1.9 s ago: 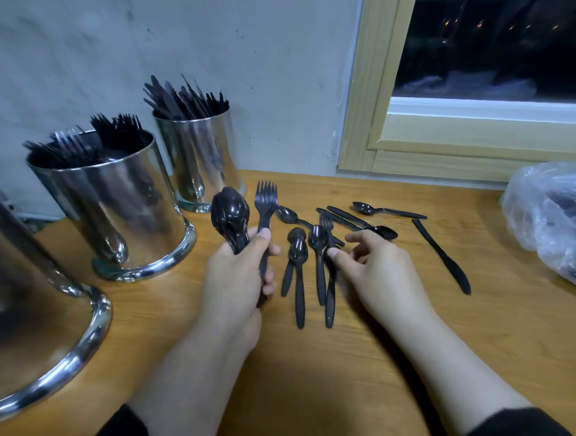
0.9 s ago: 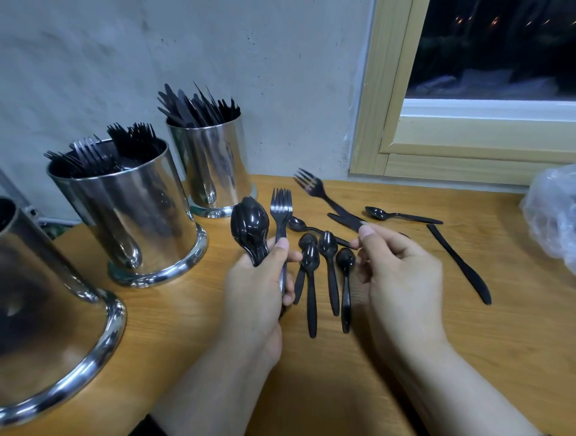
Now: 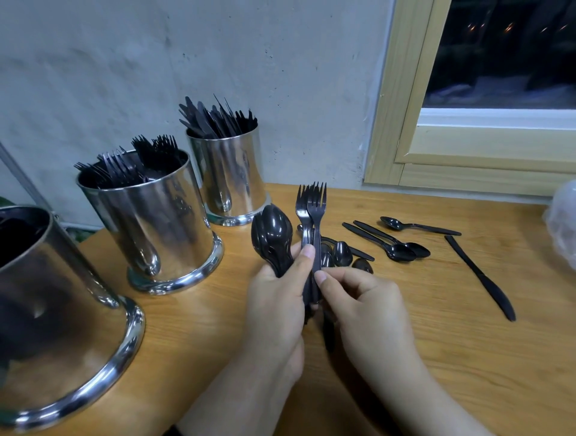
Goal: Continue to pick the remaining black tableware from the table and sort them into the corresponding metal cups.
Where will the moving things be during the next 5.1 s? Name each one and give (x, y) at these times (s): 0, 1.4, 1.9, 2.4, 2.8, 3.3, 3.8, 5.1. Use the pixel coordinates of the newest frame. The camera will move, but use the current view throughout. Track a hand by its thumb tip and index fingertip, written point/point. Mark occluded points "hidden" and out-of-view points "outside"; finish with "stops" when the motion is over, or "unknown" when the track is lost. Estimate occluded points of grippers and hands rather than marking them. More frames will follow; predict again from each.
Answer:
bunch of black plastic spoons: (277, 253) (169, 287) outside outside outside outside outside hidden
black plastic fork: (307, 239) (191, 292) (50, 40) (116, 158) hidden hidden hidden hidden
black plastic fork: (317, 243) (204, 297) (53, 45) (124, 161) hidden hidden hidden hidden
left hand: (311, 248)/(316, 244) (204, 298)/(213, 324) outside outside outside outside outside (346, 268)/(328, 234)
right hand: (320, 273)/(310, 286) (192, 200)/(206, 227) outside (85, 142)/(129, 149) unknown

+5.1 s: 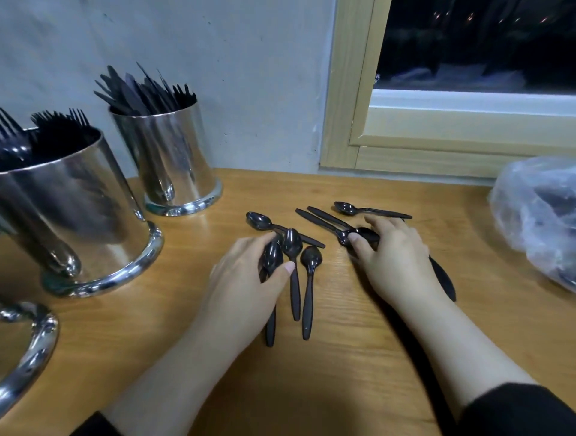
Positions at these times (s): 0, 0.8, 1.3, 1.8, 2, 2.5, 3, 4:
pair of black plastic spoons: (337, 227) (299, 242) (241, 213) (232, 210) (247, 211) (240, 210) (229, 209) (228, 213)
black plastic spoon: (371, 211) (371, 211) (370, 211) (333, 188) (288, 219) (249, 211) (235, 211) (238, 214)
black plastic spoon: (271, 292) (271, 292) (271, 292) (271, 292) (271, 292) (271, 292) (290, 290) (284, 274)
black plastic spoon: (294, 274) (294, 274) (294, 274) (294, 274) (294, 274) (294, 274) (295, 286) (286, 270)
left hand: (290, 257)/(273, 221) (290, 252)/(299, 243) (239, 226)/(257, 228) (233, 221)/(255, 226) (247, 225)/(266, 225) (239, 216)/(263, 215) (228, 218)/(245, 211) (234, 218)/(247, 227)
right hand: (351, 234)/(364, 216) (322, 227)/(311, 220) (355, 205)/(349, 191) (338, 162)/(336, 165) (298, 187)/(299, 193) (265, 243)/(271, 233) (277, 228)/(272, 226) (295, 215)/(299, 213)

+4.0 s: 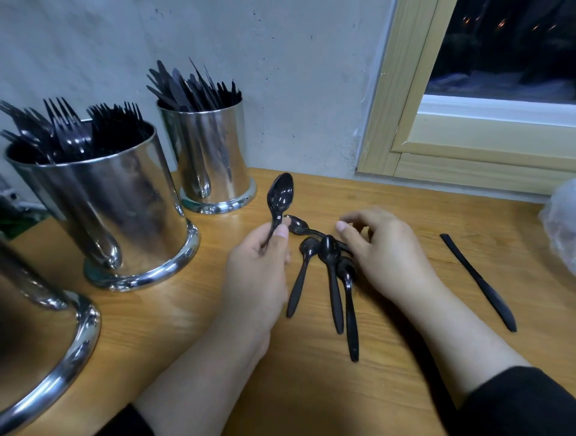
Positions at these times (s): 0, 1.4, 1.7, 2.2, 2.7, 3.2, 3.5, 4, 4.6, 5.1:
pair of black plastic spoons: (277, 218) (276, 223) (263, 223) (244, 219) (246, 223) (253, 229) (267, 230) (265, 232) (254, 229) (276, 232)
black plastic spoon: (322, 236) (324, 237) (325, 222) (267, 238) (249, 223) hidden hidden hidden hidden hidden
black plastic spoon: (301, 276) (301, 276) (301, 276) (301, 276) (301, 276) (301, 276) (301, 276) (301, 276) (315, 242) (295, 249)
black plastic spoon: (334, 286) (285, 223) hidden hidden hidden hidden hidden hidden hidden hidden
black plastic spoon: (336, 282) (282, 223) hidden hidden hidden hidden hidden hidden hidden hidden
black plastic spoon: (350, 308) (350, 308) (350, 308) (350, 308) (350, 308) (356, 280) (363, 272) (267, 232) hidden hidden
left hand: (282, 223)/(297, 234) (285, 227)/(302, 232) (265, 229)/(286, 232) (251, 215)/(275, 220) (256, 216)/(278, 239) (271, 222)/(283, 239) (286, 226)/(301, 247) (291, 231)/(298, 241) (273, 225)/(289, 233) (292, 230)/(310, 251)
right hand: (340, 222)/(341, 220) (335, 240)/(338, 229) (340, 232)/(340, 236) (280, 253)/(273, 246) (337, 220)/(331, 231) (342, 260)/(347, 257) (355, 223)/(350, 231) (310, 221)/(310, 227) (311, 223)/(310, 235) (298, 210)/(300, 230)

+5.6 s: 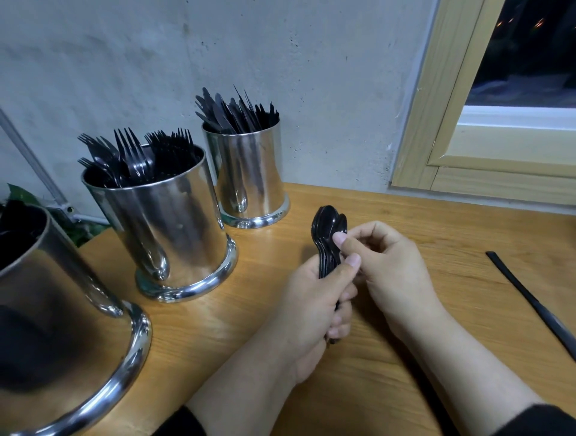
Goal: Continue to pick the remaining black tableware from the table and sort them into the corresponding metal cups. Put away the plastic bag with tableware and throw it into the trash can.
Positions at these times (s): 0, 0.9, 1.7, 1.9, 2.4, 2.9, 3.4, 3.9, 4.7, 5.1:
pair of black plastic spoons: (328, 255) hidden outside hidden hidden hidden hidden hidden hidden hidden
black plastic knife: (535, 303) (535, 303) (535, 303) (535, 303) (535, 303) (533, 309) (534, 324) (523, 369) (420, 353) (420, 353)
left hand: (357, 255)/(364, 264) (6, 326)/(46, 238) outside outside (468, 357)/(444, 304) (484, 313)/(473, 274) (530, 323)/(510, 324) outside/(559, 380) outside outside
right hand: (335, 234)/(343, 241) (61, 76)/(14, 46) outside outside/(34, 204) (569, 375)/(574, 344) (549, 322)/(555, 326) outside outside outside outside

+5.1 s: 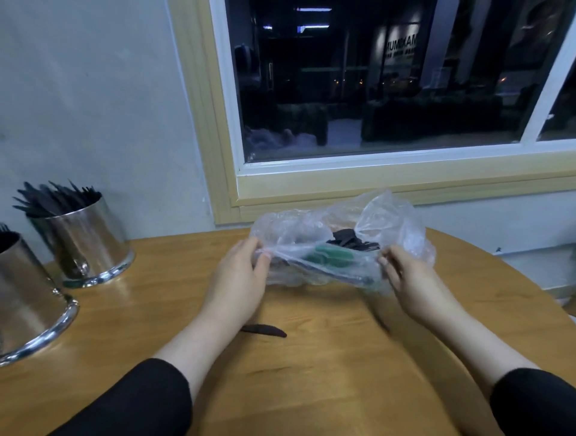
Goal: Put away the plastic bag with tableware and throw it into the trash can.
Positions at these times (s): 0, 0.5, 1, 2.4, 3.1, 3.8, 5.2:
translucent plastic bag: (340, 245) (272, 267) (260, 289) (239, 231) (241, 210) (314, 123) (402, 235)
pile of black plastic cutlery: (335, 250) (243, 316) (246, 300) (226, 282) (213, 307) (216, 288) (216, 288)
left hand: (265, 251)/(265, 255) (139, 227)/(134, 227) (209, 399)/(192, 327) (209, 301)/(178, 247) (180, 185)/(183, 197) (235, 116)/(240, 89) (152, 315)/(121, 297)
right hand: (379, 261)/(382, 267) (315, 327)/(343, 274) (298, 315)/(301, 323) (254, 193)/(256, 214) (211, 237)/(243, 157) (362, 110)/(343, 92) (266, 302)/(280, 272)

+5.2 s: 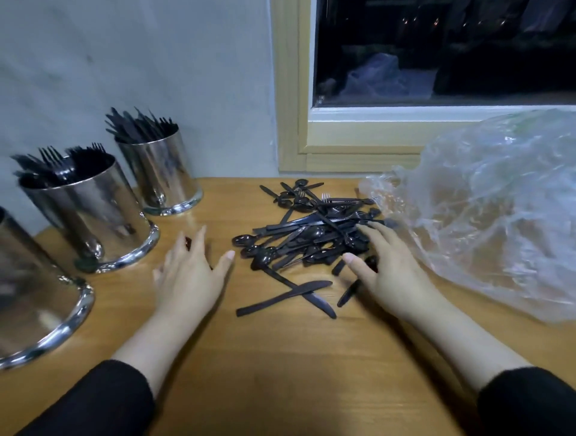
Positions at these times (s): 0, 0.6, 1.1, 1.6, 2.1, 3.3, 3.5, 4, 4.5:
pile of black plastic cutlery: (311, 232) (269, 216) (272, 217) (278, 227) (286, 230) stops
small bunch of black plastic forks: hidden hidden hidden hidden (303, 234) (292, 235) (295, 232) (270, 217) (262, 216)
black plastic fork: hidden hidden hidden hidden hidden hidden hidden (341, 242) (343, 209)
left hand: (232, 249)/(202, 228) (248, 233)/(243, 212) (268, 244)/(264, 218) (258, 232)/(250, 199) (292, 235)/(296, 229) (271, 231)/(287, 221) (285, 237)/(296, 223) (264, 223)/(279, 232) (260, 220)/(273, 231)
right hand: (347, 253)/(358, 226) (299, 240)/(295, 230) (299, 216)/(298, 208) (327, 232)/(318, 226) (325, 220)/(321, 209) (320, 225)/(316, 227) (315, 223)/(318, 224) (334, 239)/(341, 227) (346, 213)/(342, 212)

